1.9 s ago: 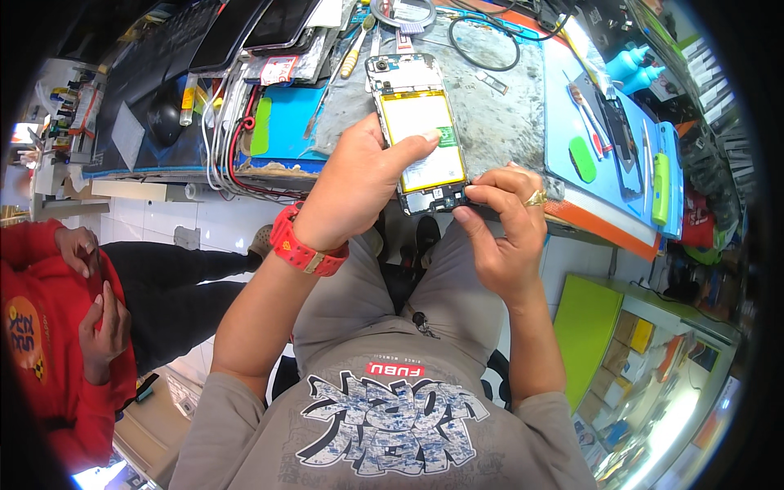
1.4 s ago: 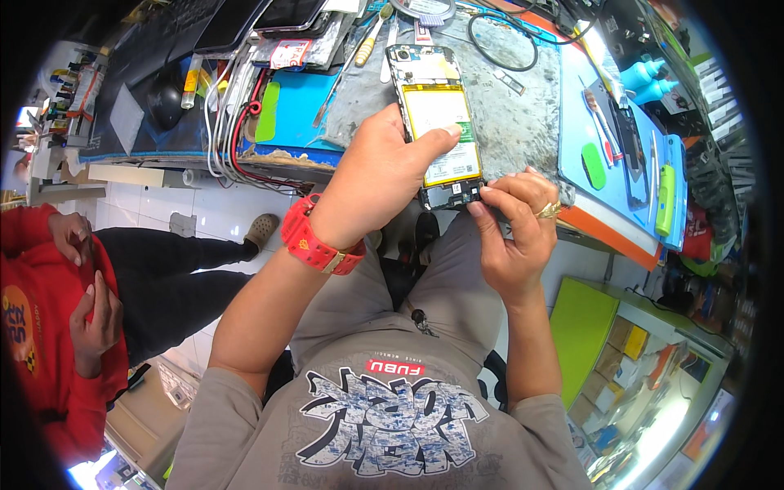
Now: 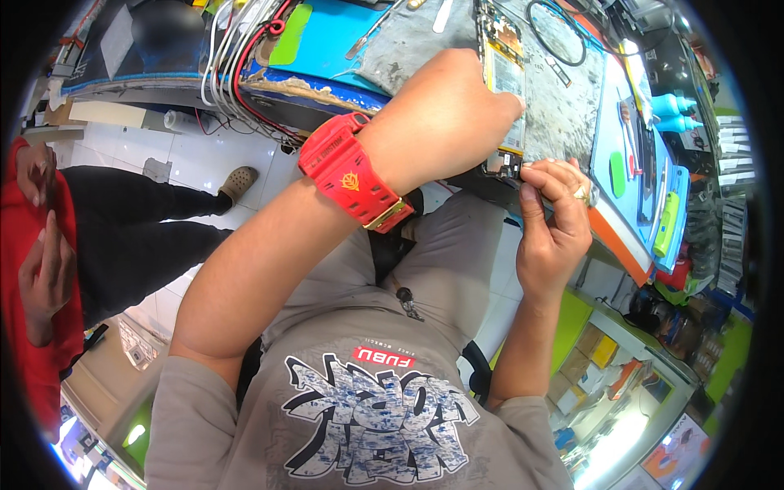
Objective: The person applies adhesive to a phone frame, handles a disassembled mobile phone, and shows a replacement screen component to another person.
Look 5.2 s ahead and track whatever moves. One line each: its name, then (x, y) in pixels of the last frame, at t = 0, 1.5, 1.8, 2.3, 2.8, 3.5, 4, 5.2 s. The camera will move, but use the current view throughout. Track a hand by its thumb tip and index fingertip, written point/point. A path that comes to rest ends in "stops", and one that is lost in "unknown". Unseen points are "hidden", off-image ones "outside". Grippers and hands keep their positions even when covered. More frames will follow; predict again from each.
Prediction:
left hand: (527, 106)/(506, 103) (519, 109)/(505, 103) (519, 110)/(503, 102) (518, 111)/(502, 103) (527, 97)/(522, 96) (519, 103)/(510, 90) (512, 95)/(510, 87) (516, 97)/(514, 87)
right hand: (525, 184)/(525, 178) (536, 177)/(533, 169) (533, 176)/(527, 169) (532, 179)/(527, 170) (537, 178)/(530, 164) (529, 184)/(524, 170) (523, 189)/(520, 171) (556, 191)/(553, 162)

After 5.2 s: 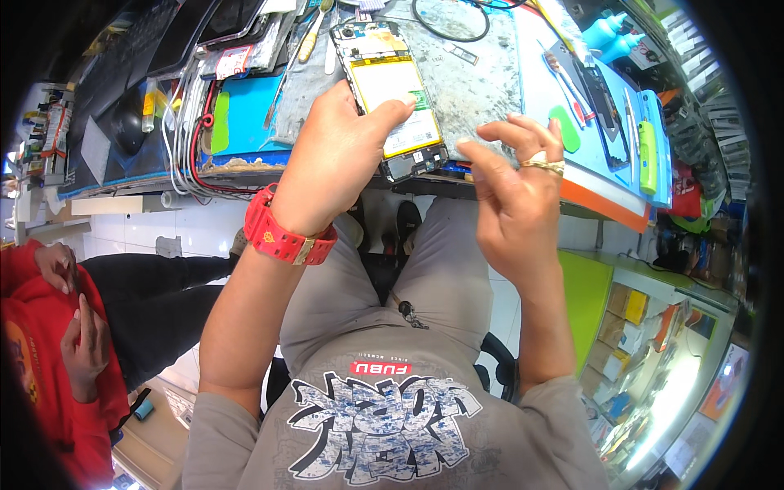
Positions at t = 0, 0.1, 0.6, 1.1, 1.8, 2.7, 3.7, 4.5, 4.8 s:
disassembled phone with exposed battery: (391, 100) (388, 102) (392, 103) (393, 102) (421, 240) (421, 273) (404, 268) (420, 306) (392, 257)
left hand: (410, 104)/(414, 92) (406, 104)/(409, 93) (411, 108)/(413, 97) (413, 113)/(409, 88) (420, 283)/(427, 249) (417, 309)/(428, 278) (415, 305)/(422, 275) (405, 311)/(441, 279) (396, 268)/(402, 245)
right hand: (491, 174)/(471, 148) (480, 186)/(455, 157) (474, 183)/(456, 166) (476, 179)/(472, 155) (456, 242)/(466, 221) (449, 284)/(457, 259) (437, 285)/(434, 240) (444, 327)/(411, 347) (457, 267)/(441, 236)

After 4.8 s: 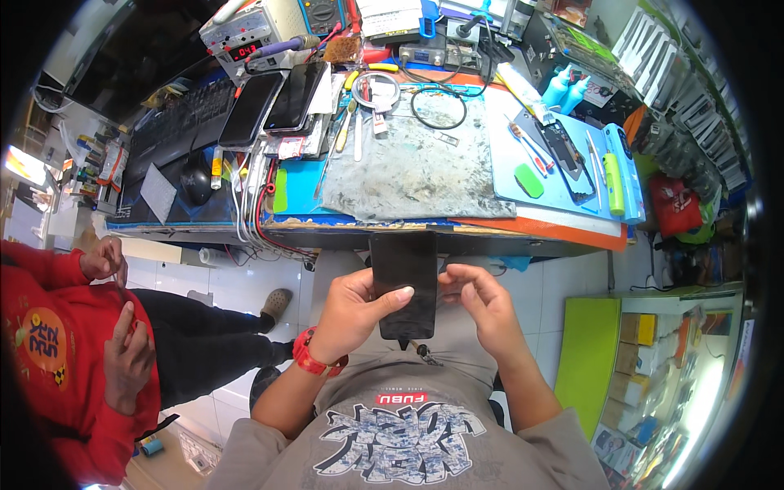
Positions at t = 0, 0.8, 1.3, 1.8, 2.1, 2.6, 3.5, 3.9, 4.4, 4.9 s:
disassembled phone with exposed battery: (404, 285) (437, 276) (471, 262) (474, 266) (475, 268) (470, 272) (491, 254) (485, 252) (419, 284) (406, 322)
left hand: (407, 291)/(412, 278) (440, 295)/(435, 281) (481, 332)/(458, 271) (458, 303)/(455, 275) (459, 307)/(453, 275) (461, 289)/(459, 277) (482, 315)/(453, 251) (476, 285)/(468, 246) (421, 298)/(428, 275) (393, 319)/(408, 314)
right hand: (453, 292)/(441, 274) (442, 299)/(436, 281) (479, 273)/(464, 257) (481, 285)/(471, 267) (479, 290)/(471, 268) (463, 297)/(459, 277) (504, 267)/(484, 253) (498, 268)/(481, 254) (441, 315)/(445, 297) (435, 338)/(431, 334)

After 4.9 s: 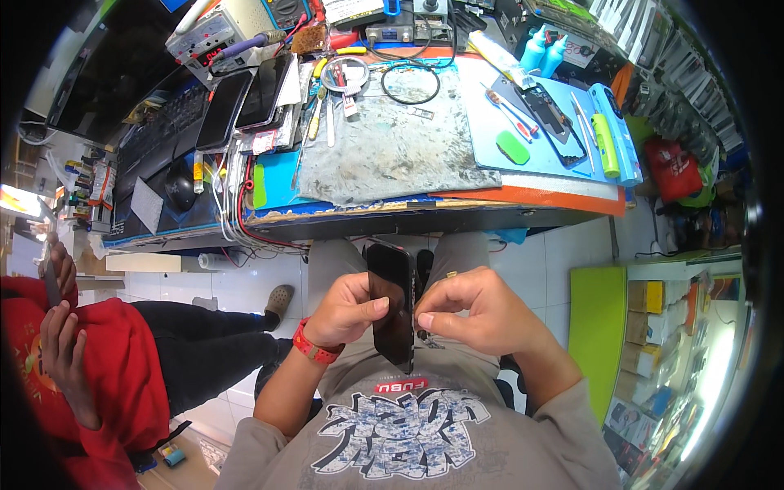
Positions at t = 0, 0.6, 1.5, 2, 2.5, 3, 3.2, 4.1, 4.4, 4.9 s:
disassembled phone with exposed battery: (393, 306) (396, 310) (392, 313) (391, 313) (392, 314) (393, 314) (392, 315) (392, 310) (361, 292) (312, 286)
black replacement screen with orange flex cable: (51, 282) (51, 282) (51, 282) (51, 282) (51, 282) (51, 282) (51, 282) (51, 282) (51, 282) (80, 314)
left hand: (381, 304)/(397, 297) (386, 307)/(397, 306) (389, 310)/(387, 317) (388, 309)/(387, 318) (388, 308)/(388, 319) (388, 309)/(392, 316) (388, 309)/(393, 316) (386, 307)/(403, 301) (357, 291)/(367, 284) (309, 279)/(304, 298)
right hand: (425, 321)/(421, 317) (424, 323)/(421, 320) (421, 328)/(421, 325) (420, 326)/(420, 325) (420, 325)/(420, 324) (420, 327)/(421, 325) (420, 326)/(420, 324) (420, 318)/(419, 317) (417, 246)/(416, 244) (113, 284)/(101, 273)

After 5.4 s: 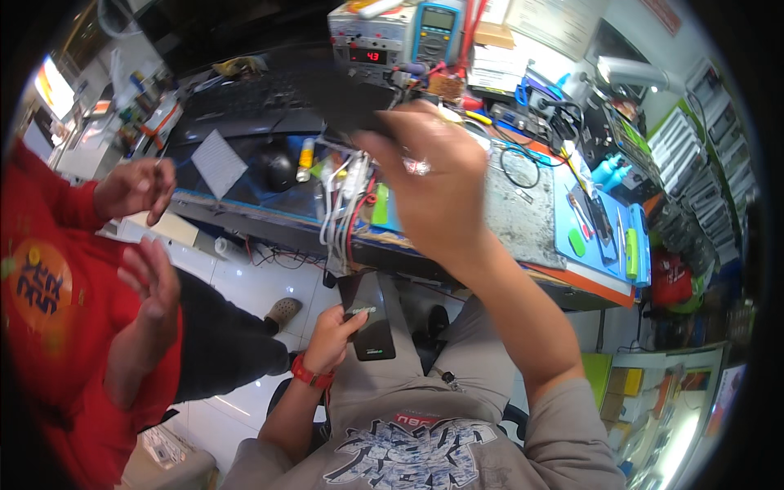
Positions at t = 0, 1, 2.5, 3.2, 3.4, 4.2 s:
disassembled phone with exposed battery: (366, 316) (395, 319) (520, 306) (521, 309) (522, 308) (518, 334)
black replacement screen with orange flex cable: (337, 98) (582, 204) (560, 218) (557, 221) stops
left hand: (365, 313)/(369, 311) (389, 315)/(394, 313) (495, 316)/(500, 303) (496, 319)/(496, 307) (500, 319)/(499, 306) (500, 345)/(498, 333)
right hand: (380, 143)/(370, 123) (576, 214)/(574, 210) (551, 228)/(551, 223) stops

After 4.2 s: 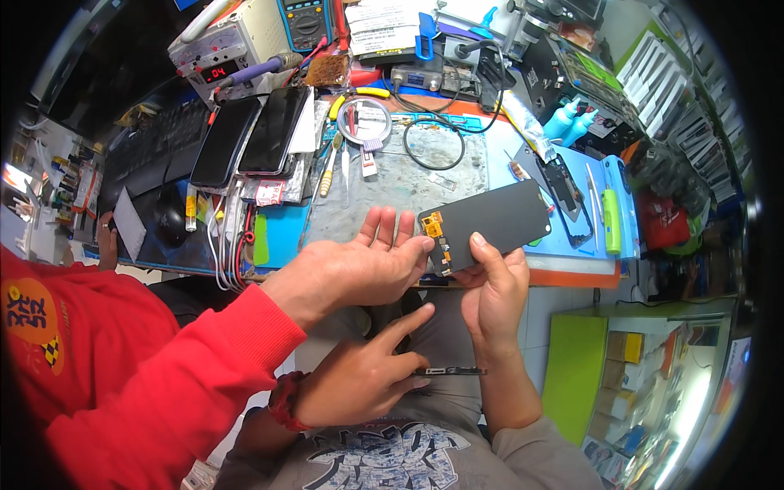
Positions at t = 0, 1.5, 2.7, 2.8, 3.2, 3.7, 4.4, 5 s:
disassembled phone with exposed battery: (443, 371) (396, 383) (445, 366) (445, 370) (445, 375) (445, 374) (436, 362) (434, 362)
black replacement screen with orange flex cable: (485, 227) (548, 239) (475, 240) (474, 240) (469, 240) (472, 240) (474, 245) (476, 248)
left hand: (419, 387)/(415, 372) (391, 395)/(386, 382) (404, 370)/(417, 362) (403, 373)/(414, 365) (405, 379)/(412, 372) (402, 379)/(409, 371) (392, 370)/(405, 358) (391, 369)/(403, 358)
right hand: (481, 235)/(480, 222) (554, 237)/(530, 219) (491, 244)/(487, 222) (490, 245)/(487, 223) (483, 246)/(481, 229) (482, 247)/(482, 229) (485, 256)/(484, 238) (488, 261)/(488, 240)

